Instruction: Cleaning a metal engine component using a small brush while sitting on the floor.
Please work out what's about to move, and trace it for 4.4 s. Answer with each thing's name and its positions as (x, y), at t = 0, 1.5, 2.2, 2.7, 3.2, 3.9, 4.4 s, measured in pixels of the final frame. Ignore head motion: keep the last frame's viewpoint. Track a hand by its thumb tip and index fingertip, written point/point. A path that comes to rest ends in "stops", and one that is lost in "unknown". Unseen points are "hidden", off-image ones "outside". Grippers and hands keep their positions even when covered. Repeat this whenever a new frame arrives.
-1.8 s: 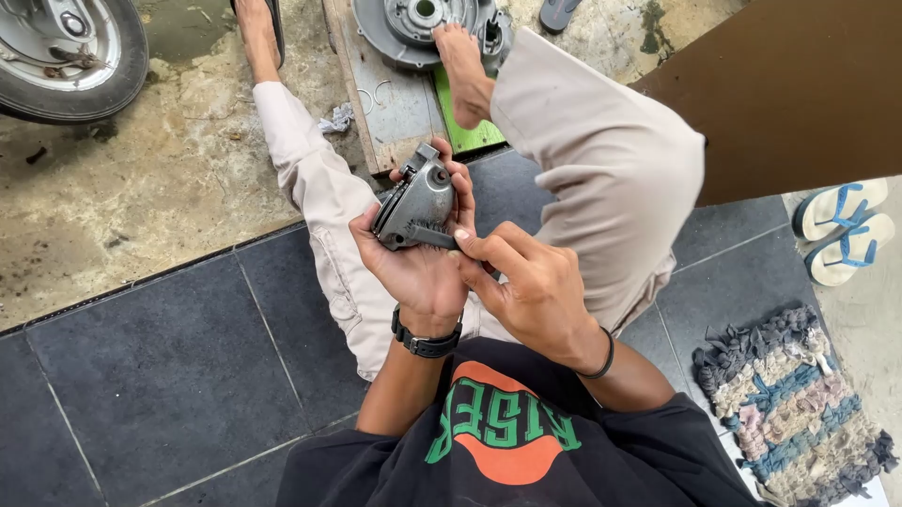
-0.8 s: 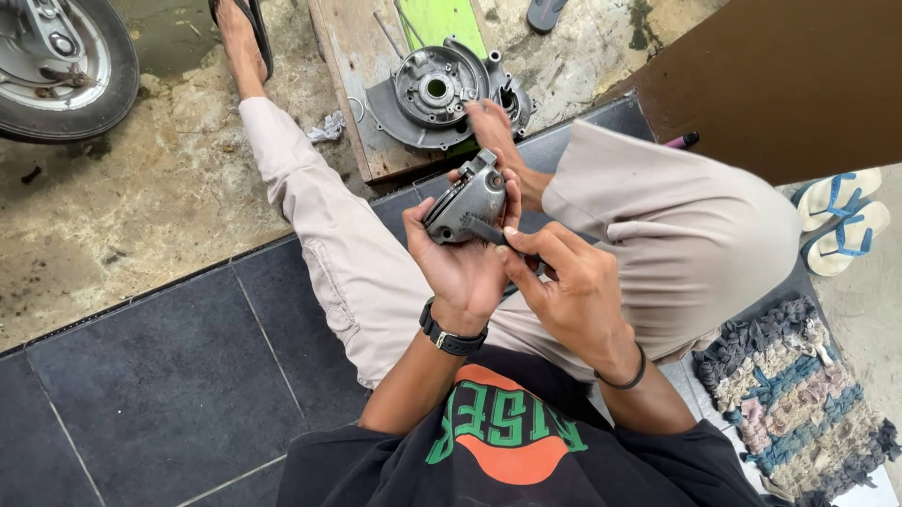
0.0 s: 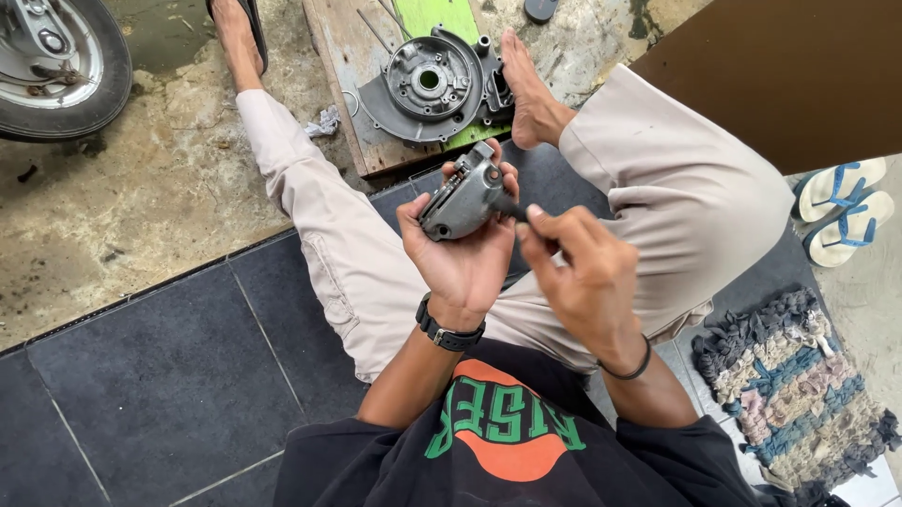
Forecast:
small gray metal engine component: (461, 196) (458, 195) (455, 196) (443, 186) (437, 189) (446, 191) (453, 191)
small dark gray brush: (523, 215) (501, 232) (511, 227) (496, 214) (497, 216) (508, 210) (509, 215)
left hand: (422, 192)/(450, 168) (418, 194)/(442, 172) (417, 198)/(442, 174) (402, 179)/(429, 162) (398, 189)/(422, 167) (407, 189)/(431, 167) (415, 188)/(439, 166)
right hand: (520, 226)/(527, 224) (494, 238)/(507, 234) (498, 232)/(504, 225) (488, 220)/(497, 217) (487, 218)/(496, 219) (496, 214)/(505, 210) (494, 215)/(503, 211)

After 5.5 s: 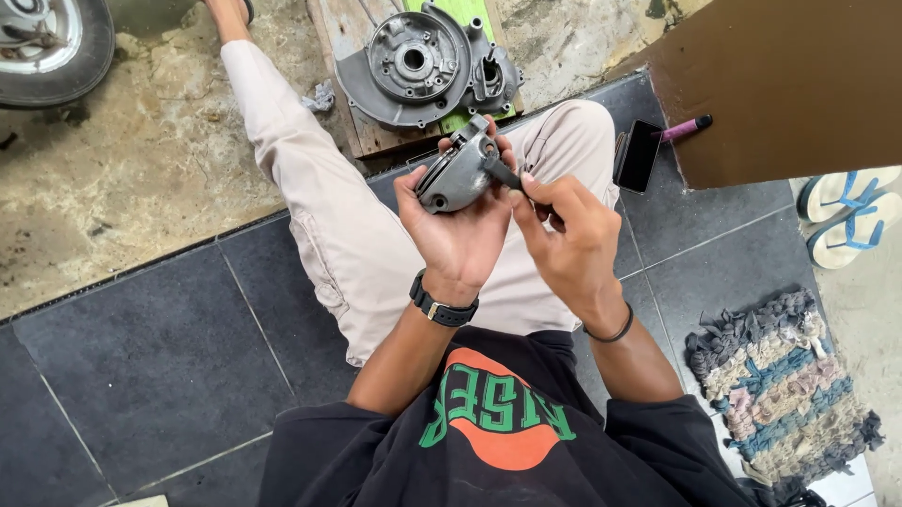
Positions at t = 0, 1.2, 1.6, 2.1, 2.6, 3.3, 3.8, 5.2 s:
small dark gray brush: (523, 186) (493, 203) (520, 177) (524, 172) (515, 191) (537, 159) (529, 179) (522, 167)
left hand: (420, 166)/(445, 144) (403, 172)/(428, 152) (407, 175)/(431, 154) (405, 173)/(427, 152) (408, 172)/(432, 153) (410, 172)/(431, 152) (407, 172)/(428, 152) (415, 183)/(426, 156)
right hand: (509, 189)/(521, 190) (486, 203)/(488, 206) (488, 177)/(509, 179) (481, 181)/(514, 163) (461, 209)/(494, 184) (486, 167)/(521, 151) (472, 191)/(505, 175) (477, 172)/(510, 171)

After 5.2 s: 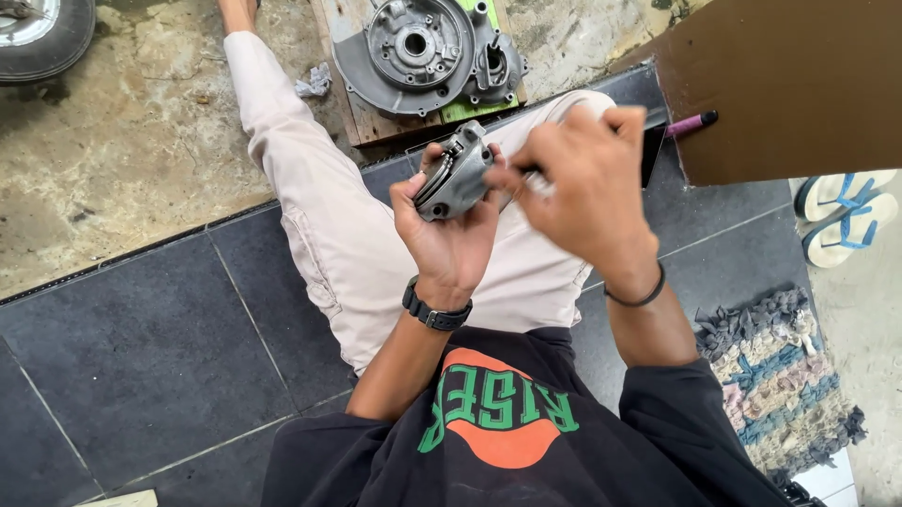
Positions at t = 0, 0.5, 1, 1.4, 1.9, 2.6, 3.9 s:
small dark gray brush: (533, 165) (532, 185) (526, 194) (545, 163) (538, 175) (526, 204) (515, 200)
right hand: (486, 168)/(520, 169) (473, 192)/(504, 187) (469, 199)/(498, 192) (489, 157)/(528, 161) (486, 175)/(524, 177) (476, 206)/(507, 204) (468, 205)/(501, 194)

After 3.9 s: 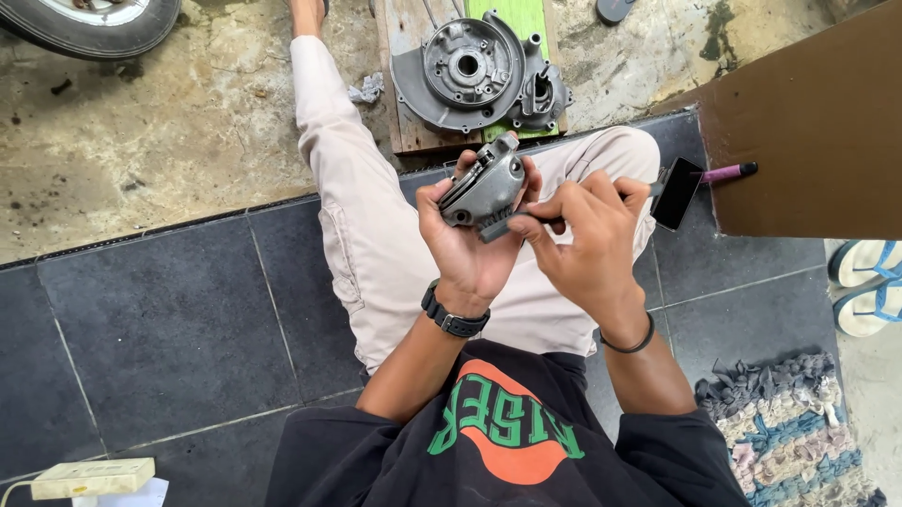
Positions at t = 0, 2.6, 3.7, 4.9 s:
small dark gray brush: (550, 215) outside hidden hidden
black smartphone: (676, 193) (676, 193) (654, 193) (647, 202)
right hand: (504, 215)/(536, 209) outside (636, 208)/(649, 214) (629, 212)/(643, 221)

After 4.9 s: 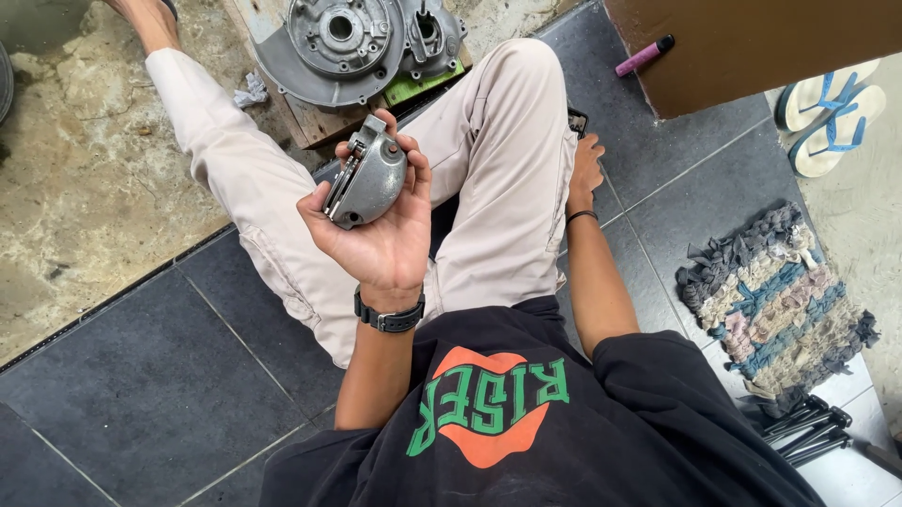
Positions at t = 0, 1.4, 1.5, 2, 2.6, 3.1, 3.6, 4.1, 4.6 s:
small gray metal engine component: (365, 177) (400, 169) (401, 172) (387, 173) (381, 178) (377, 178) (378, 178) (372, 179) (367, 181)
small dark gray brush: hidden (524, 142) (500, 159) (479, 157) (461, 197) (459, 193) (456, 201) (459, 185) (461, 174)
black smartphone: (576, 127) (561, 149) stops
left hand: (324, 185)/(342, 147) (358, 175)/(377, 140) (362, 179)/(377, 145) (349, 180)/(363, 150) (339, 182)/(358, 151) (338, 183)/(357, 154) (340, 182)/(358, 155) (332, 184)/(350, 154) (327, 188)/(345, 158)
right hand: (567, 138)/(584, 144) (480, 165)/(517, 147) (447, 191)/(486, 165) (430, 178)/(476, 162) (402, 229)/(445, 191) (401, 226)/(446, 189) (398, 230)/(443, 195) (405, 213)/(448, 181) (407, 196)/(452, 168)

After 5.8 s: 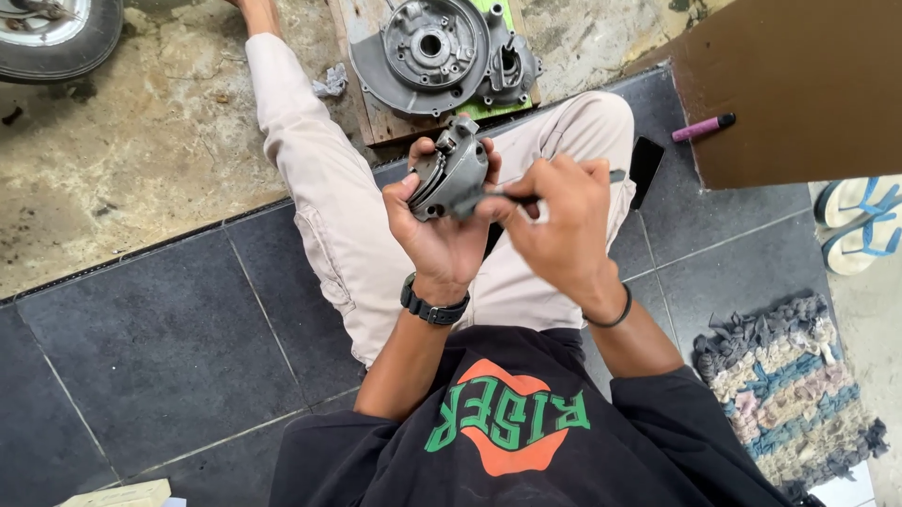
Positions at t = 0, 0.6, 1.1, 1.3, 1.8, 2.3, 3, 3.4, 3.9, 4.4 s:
small gray metal engine component: (450, 173) (443, 175) (439, 177) (441, 177) (454, 189) (455, 188) (457, 191) (461, 184) (455, 182) (453, 180)
small dark gray brush: (524, 197) (540, 177) (539, 186) (540, 194) (508, 223) (495, 219) (483, 225) (500, 192) (491, 209) (488, 220)
left hand: (414, 174)/(429, 147) (418, 182)/(426, 156) (414, 192)/(433, 159) (386, 188)/(429, 139) (402, 199)/(430, 173) (403, 183)/(436, 181) (404, 171)/(445, 175) (417, 168)/(443, 169) (410, 170)/(436, 169) (412, 167)/(432, 166)
right hand: (467, 211)/(509, 193) (495, 175)/(527, 171) (498, 186)/(527, 181) (502, 191)/(522, 188) (486, 227)/(490, 208) (486, 220)/(495, 227) (485, 224)/(492, 229) (489, 194)/(499, 199) (479, 218)/(492, 221) (485, 234)/(497, 237)

